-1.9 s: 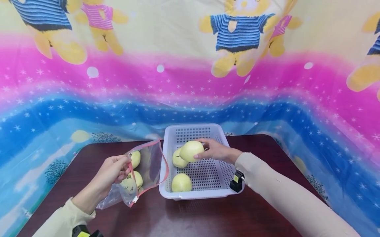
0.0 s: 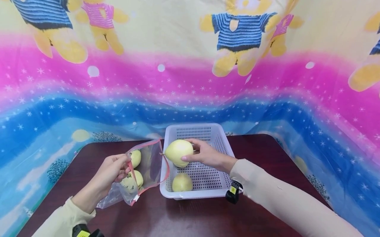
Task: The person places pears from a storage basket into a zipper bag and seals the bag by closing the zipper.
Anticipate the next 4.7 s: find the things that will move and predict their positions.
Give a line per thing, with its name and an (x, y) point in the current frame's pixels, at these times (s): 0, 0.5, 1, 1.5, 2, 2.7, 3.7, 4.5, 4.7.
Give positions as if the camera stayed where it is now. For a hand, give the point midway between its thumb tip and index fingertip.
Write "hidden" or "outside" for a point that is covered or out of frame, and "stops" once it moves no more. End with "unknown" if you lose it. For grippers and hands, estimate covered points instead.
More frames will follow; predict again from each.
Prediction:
yellow pear: (179, 152) (175, 153) (169, 157) (166, 162) (160, 164) (155, 166) (149, 166) (146, 169) (145, 170)
right hand: (183, 150) (178, 152) (172, 156) (169, 161) (164, 164) (158, 165) (153, 166) (148, 170) (147, 170)

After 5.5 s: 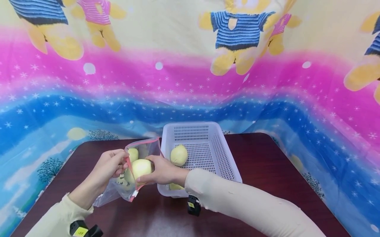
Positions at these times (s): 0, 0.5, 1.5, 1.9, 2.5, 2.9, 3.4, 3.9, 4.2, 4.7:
yellow pear: (141, 170) (139, 172) (130, 183) (134, 186) stops
left hand: (128, 160) (127, 159) (126, 157) (122, 155) (122, 155) (122, 155) (117, 148) (114, 140) (117, 142) (120, 145)
right hand: (141, 173) (140, 173) (138, 173) (146, 169) (158, 166) (164, 164) (171, 159) (176, 152) (180, 147) (182, 143)

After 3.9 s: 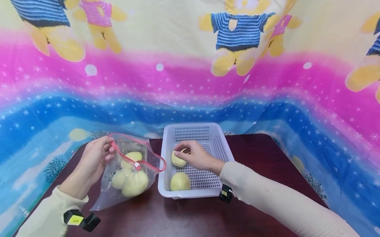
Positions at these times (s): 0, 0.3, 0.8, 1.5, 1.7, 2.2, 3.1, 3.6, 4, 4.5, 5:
left hand: (115, 141) (118, 143) (121, 146) (123, 147) (123, 147) (122, 149) stops
right hand: (177, 153) (180, 147) (183, 144) (186, 140) (186, 140) (187, 142) (185, 141) (184, 148) (183, 150) (181, 155) (182, 159)

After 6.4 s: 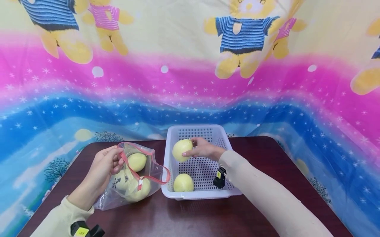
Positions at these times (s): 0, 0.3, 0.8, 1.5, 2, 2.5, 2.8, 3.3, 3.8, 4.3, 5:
yellow pear: (182, 150) (182, 149) (181, 149) (180, 146) (177, 147) (172, 149) (170, 149) (164, 154) (156, 161) (150, 164) (147, 164)
right hand: (186, 150) (185, 151) (185, 149) (184, 146) (181, 147) (177, 149) (175, 150) (169, 155) (161, 160) (156, 165) (152, 166)

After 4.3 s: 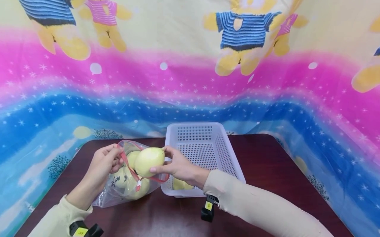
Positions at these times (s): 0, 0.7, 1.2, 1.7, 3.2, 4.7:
yellow pear: (150, 162) (145, 163) (144, 165) (142, 167) (128, 186) (128, 186)
right hand: (155, 163) (151, 164) (149, 167) (145, 169) (138, 177) (169, 161)

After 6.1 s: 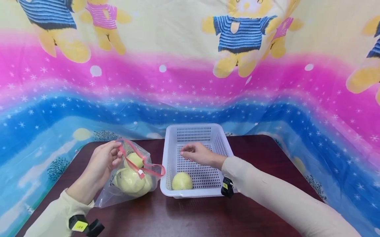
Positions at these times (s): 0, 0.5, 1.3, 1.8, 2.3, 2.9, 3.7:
yellow pear: (182, 182) (182, 182) (182, 182) (182, 182) (182, 182) (186, 180) (189, 173)
left hand: (123, 145) (126, 151) (128, 155) stops
right hand: (181, 154) (180, 152) (182, 156) (181, 165) (183, 176) (187, 180) (190, 172)

